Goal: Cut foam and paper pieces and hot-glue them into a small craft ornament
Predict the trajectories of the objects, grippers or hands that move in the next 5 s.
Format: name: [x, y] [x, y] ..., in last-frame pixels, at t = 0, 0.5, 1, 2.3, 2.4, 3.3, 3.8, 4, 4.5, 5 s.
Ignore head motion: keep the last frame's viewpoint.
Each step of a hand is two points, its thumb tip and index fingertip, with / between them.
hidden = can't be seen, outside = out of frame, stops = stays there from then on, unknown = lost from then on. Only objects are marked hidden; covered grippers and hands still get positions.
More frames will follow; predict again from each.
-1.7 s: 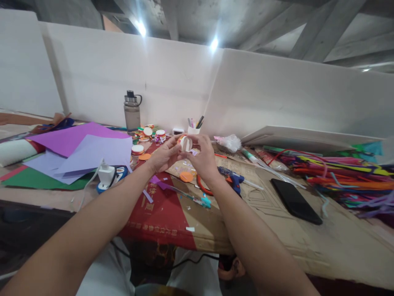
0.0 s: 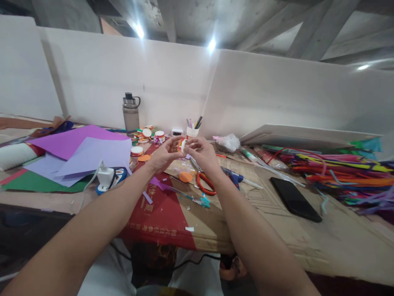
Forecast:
white bottle cap: [183, 146] [184, 144] [183, 142] [179, 143] [179, 143] [179, 145] [181, 147] [182, 151] stops
round yellow-topped ornament: [180, 146] [180, 144] [178, 142] [177, 148] [178, 148] [178, 148] [180, 151] [180, 153] [180, 159] [179, 157]
left hand: [185, 155]/[185, 137] [184, 153]/[184, 136] [181, 150]/[182, 134] [172, 138]/[180, 136] [172, 138]/[180, 136] [182, 149]/[181, 142] [184, 149]/[184, 146] [182, 148]/[184, 149] [178, 148]/[182, 152] [176, 145]/[183, 150]
right hand: [185, 148]/[186, 145] [185, 148]/[188, 137] [181, 151]/[183, 135] [183, 148]/[181, 144] [183, 149]/[181, 145] [185, 148]/[186, 141] [185, 149]/[184, 149] [186, 150]/[185, 150] [181, 156]/[184, 142] [181, 158]/[181, 151]

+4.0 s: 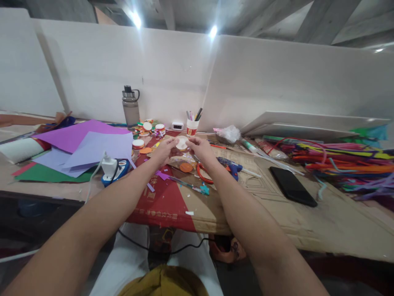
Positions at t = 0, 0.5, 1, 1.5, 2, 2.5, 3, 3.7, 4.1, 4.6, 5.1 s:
white bottle cap: [182, 142] [181, 145] [182, 144] [180, 142] [183, 145] [185, 156] stops
round yellow-topped ornament: [179, 145] [180, 151] [179, 148] [177, 144] [171, 142] [170, 142] [172, 144] [173, 146] [174, 146] [174, 145] [171, 150]
orange foam circle: [186, 167] [186, 167] [186, 167] [186, 167] [186, 167] [186, 167] [186, 167] [187, 163] [187, 154] [182, 156] [193, 140]
left hand: [181, 139]/[183, 141] [178, 139]/[182, 143] [176, 137]/[182, 141] [176, 137]/[181, 138] [168, 134]/[173, 136] [166, 135]/[173, 137] [168, 137]/[176, 139] [169, 137]/[177, 142] [171, 136]/[177, 141] [169, 134]/[177, 140] [172, 146]/[171, 144]
right hand: [185, 142]/[185, 141] [181, 147]/[184, 134] [180, 150]/[181, 143] [180, 149]/[182, 137] [182, 151]/[184, 141] [185, 160]/[187, 154] [193, 171]/[185, 167] [189, 159]/[185, 162] [189, 148]/[185, 147] [184, 154]/[181, 153] [197, 135]/[193, 136]

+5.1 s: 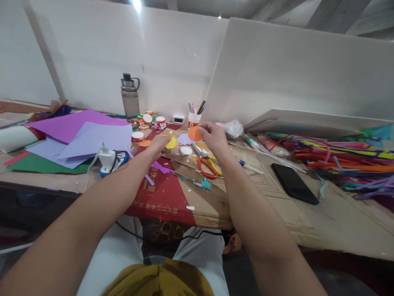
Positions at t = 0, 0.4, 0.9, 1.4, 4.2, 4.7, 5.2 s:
round yellow-topped ornament: [171, 143] [171, 150] [160, 139] stops
orange foam circle: [195, 133] [195, 136] [186, 138] [156, 115] hidden [183, 156] [180, 165]
purple paper strip: [162, 168] [162, 168] [162, 168] [159, 166] [159, 125] [190, 123] [190, 134]
left hand: [172, 139]/[172, 137] [173, 141]/[170, 139] [188, 135]/[184, 136] [154, 113]/[151, 115] unknown
right hand: [199, 128]/[195, 129] [198, 130]/[196, 130] [190, 132]/[189, 131] [162, 166]/[163, 161] [165, 133]/[165, 134] [198, 131]/[200, 128] [199, 130]/[198, 130]

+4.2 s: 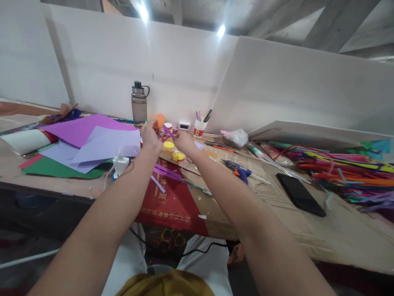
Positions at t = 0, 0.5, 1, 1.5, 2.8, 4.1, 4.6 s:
orange foam circle: hidden [195, 163] [190, 172] stops
purple paper strip: [168, 132] [199, 132] [200, 142] [193, 132] [210, 137] [190, 139] [188, 140]
right hand: [175, 140]/[174, 141] [208, 139]/[209, 136] [210, 139]/[208, 139] [200, 143]/[200, 139] unknown

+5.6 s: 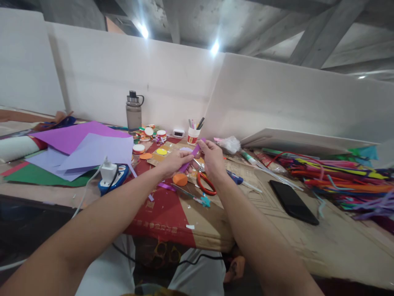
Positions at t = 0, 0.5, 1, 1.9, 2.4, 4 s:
purple paper strip: [190, 157] [191, 156] [191, 157] [187, 158] [192, 149] [176, 145]
left hand: [198, 155]/[199, 158] [197, 155]/[196, 158] [196, 156]/[194, 160] [195, 154]/[192, 157] [193, 151]/[192, 158] [178, 145]/[178, 145]
right hand: [199, 140]/[198, 145] [200, 140]/[199, 146] [198, 141]/[199, 148] [194, 143]/[194, 148] [196, 141]/[194, 144] [203, 178]/[203, 178]

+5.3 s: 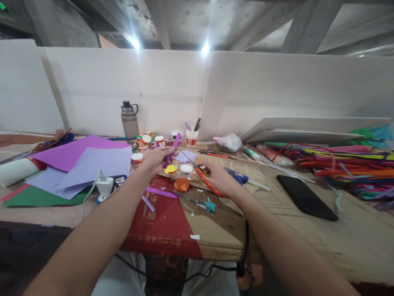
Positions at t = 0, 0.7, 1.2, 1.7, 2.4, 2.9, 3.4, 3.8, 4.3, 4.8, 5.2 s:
purple paper strip: [173, 149] [173, 149] [176, 152] [179, 155] [179, 160] [176, 169] [175, 166] [190, 160] [197, 167] [194, 159] [198, 165]
red and yellow scissors: [201, 173] [200, 171] [199, 174] [199, 174] [198, 175] [202, 179] [204, 170] [211, 158] [215, 157] stops
left hand: [175, 149]/[175, 151] [175, 150]/[175, 151] [180, 154]/[179, 156] [180, 157]/[180, 159] [181, 159]/[181, 162] [182, 168]/[182, 168] [184, 160]/[183, 162] [198, 164]/[195, 156] [199, 169]/[194, 172] [193, 163]/[189, 166] [197, 168]/[193, 170]
right hand: [197, 173]/[194, 168] [195, 174]/[193, 171] [196, 176]/[192, 171] [194, 177]/[191, 173] [194, 179]/[193, 178] [196, 186]/[196, 187] [199, 170]/[205, 175] [199, 163]/[203, 153] [205, 161]/[207, 150] [207, 157]/[209, 148] [206, 159]/[210, 148]

